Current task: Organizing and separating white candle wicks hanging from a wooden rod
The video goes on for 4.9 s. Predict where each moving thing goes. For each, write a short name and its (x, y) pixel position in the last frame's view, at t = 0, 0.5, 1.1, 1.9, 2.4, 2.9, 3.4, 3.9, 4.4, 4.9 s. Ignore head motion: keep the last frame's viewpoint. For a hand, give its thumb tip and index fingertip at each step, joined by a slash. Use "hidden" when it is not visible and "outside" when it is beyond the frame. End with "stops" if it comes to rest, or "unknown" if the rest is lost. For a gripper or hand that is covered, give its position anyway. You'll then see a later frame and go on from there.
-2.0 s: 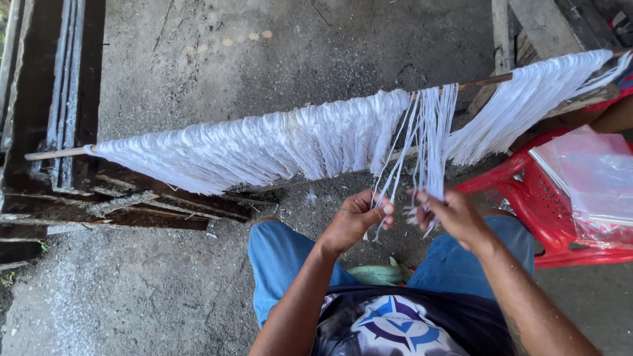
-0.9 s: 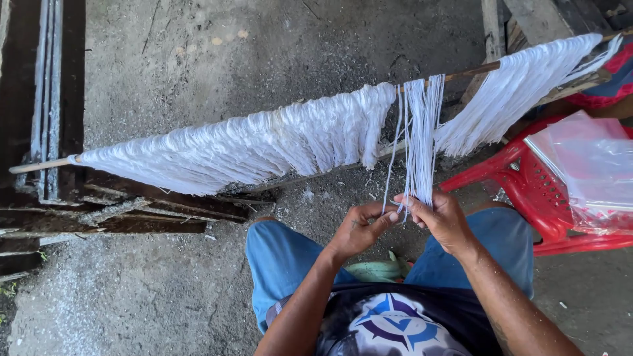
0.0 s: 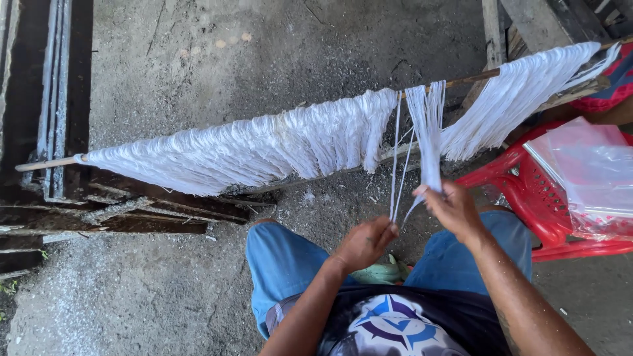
bunch of white candle wicks: (425, 143) (533, 111) hidden hidden hidden hidden hidden hidden hidden hidden
bunch of white candle wicks: hidden hidden hidden (417, 119) (427, 138) (439, 151) (430, 156) (426, 146) (414, 141) (421, 146)
left hand: (398, 228)/(390, 236) (398, 225)/(403, 210) (367, 171)/(372, 168) (396, 112)/(378, 94) (387, 116)/(382, 89) (406, 178)/(408, 158) (429, 170)/(430, 161) (417, 182)/(420, 191) (400, 178)/(402, 177) (407, 187)/(410, 184)
right hand: (418, 186)/(424, 202) (545, 145)/(537, 150) (407, 192)/(406, 186) (414, 110)/(412, 110) (418, 159)/(405, 161) (430, 189)/(420, 189) (420, 210)/(409, 210) (431, 181)/(433, 177) (484, 172)/(478, 173) (412, 185)/(411, 182)

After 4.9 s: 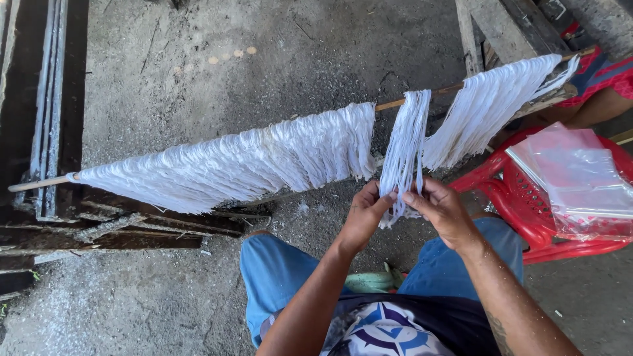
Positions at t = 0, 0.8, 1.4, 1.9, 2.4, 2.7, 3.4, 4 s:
bunch of white candle wicks: (405, 153) (395, 150) (397, 151) (398, 146) (404, 151) (407, 149) (408, 152) (424, 158)
thin bunch of white candle wicks: hidden hidden hidden hidden hidden hidden (382, 154) (373, 145)
left hand: (395, 193)/(397, 191) (378, 195)/(381, 198) (379, 191)/(383, 188) (364, 197)/(366, 202) (383, 203)/(381, 209) (395, 177)/(392, 179) (393, 192)/(395, 197) (358, 182)/(348, 168)
right hand: (399, 192)/(398, 188) (434, 185)/(430, 178) (420, 193)/(416, 192) (456, 171)/(460, 159) (395, 190)/(399, 192) (393, 196)/(399, 197) (390, 189)/(392, 190) (424, 216)/(415, 222)

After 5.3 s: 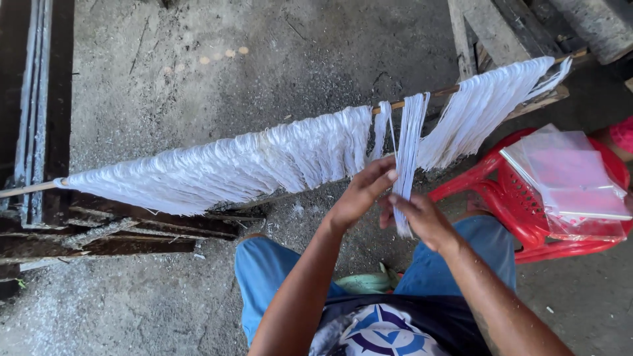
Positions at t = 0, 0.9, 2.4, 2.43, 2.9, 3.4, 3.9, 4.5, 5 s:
left hand: (403, 175)/(405, 156) (388, 192)/(393, 192) (381, 208)/(380, 209) (382, 208)/(381, 209) (379, 210)/(378, 212) (380, 220)/(379, 220) (380, 225)/(376, 225) (374, 221)/(375, 210) (396, 194)/(395, 194)
right hand: (393, 196)/(381, 206) (427, 180)/(427, 181) (391, 201)/(392, 200) (390, 203)/(390, 200) (389, 217)/(390, 212) (394, 219)/(396, 210) (391, 213)/(391, 214) (399, 194)/(395, 193) (397, 205)/(398, 201)

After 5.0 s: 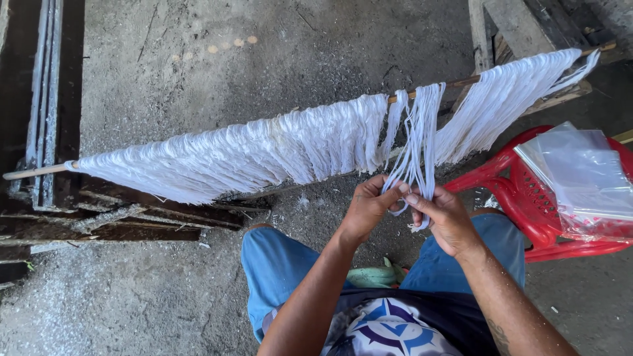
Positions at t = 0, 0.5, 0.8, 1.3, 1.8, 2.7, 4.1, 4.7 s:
left hand: (409, 187)/(407, 188) (393, 200)/(392, 204) (382, 193)/(385, 195) (379, 211)/(386, 224) (392, 202)/(393, 202) (396, 210)/(391, 209) (400, 191)/(398, 188) (385, 183)/(385, 185)
right hand: (409, 199)/(410, 195) (407, 193)/(403, 185) (421, 188)/(416, 183) (434, 174)/(427, 173) (399, 192)/(401, 191) (400, 204)/(400, 202) (403, 194)/(406, 193) (429, 186)/(429, 182)

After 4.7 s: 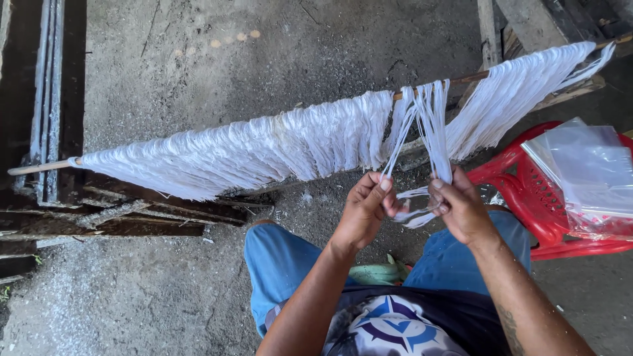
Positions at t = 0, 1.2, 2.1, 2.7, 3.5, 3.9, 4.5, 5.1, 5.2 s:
thin bunch of white candle wicks: (398, 123) (398, 123) (402, 133) (397, 142) (396, 149) (398, 147) (394, 146) (398, 146) (401, 148)
left hand: (389, 181)/(389, 183) (400, 222)/(405, 236) (403, 144)/(400, 132) (378, 177)/(378, 168) (402, 189)/(401, 193) (397, 196)/(395, 194) (374, 193)/(375, 194) (396, 205)/(395, 207) (383, 198)/(387, 201)
right hand: (434, 183)/(434, 180) (425, 193)/(421, 194) (439, 167)/(441, 153) (423, 178)/(420, 180) (385, 220)/(394, 222) (414, 185)/(407, 184) (436, 180)/(434, 184) (392, 196)/(390, 191) (394, 196)/(395, 193)

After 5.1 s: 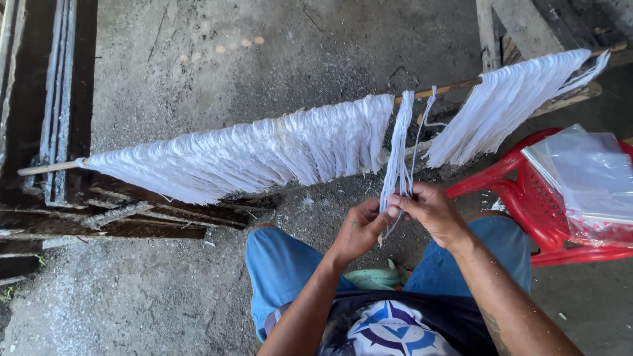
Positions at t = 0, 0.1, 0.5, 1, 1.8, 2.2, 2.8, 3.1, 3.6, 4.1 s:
left hand: (396, 208)/(395, 210) (383, 201)/(388, 205) (352, 199)/(357, 203) (412, 196)/(408, 196) (397, 204)/(394, 207) (393, 195)/(394, 185) (396, 219)/(395, 226) (402, 212)/(398, 221) (384, 215)/(392, 224) (353, 207)/(368, 221)
right hand: (392, 199)/(390, 194) (395, 199)/(396, 197) (437, 193)/(435, 193) (409, 205)/(408, 201) (416, 209)/(416, 209) (411, 220)/(406, 225) (421, 194)/(420, 197) (399, 201)/(402, 205) (423, 191)/(422, 189) (439, 182)/(433, 182)

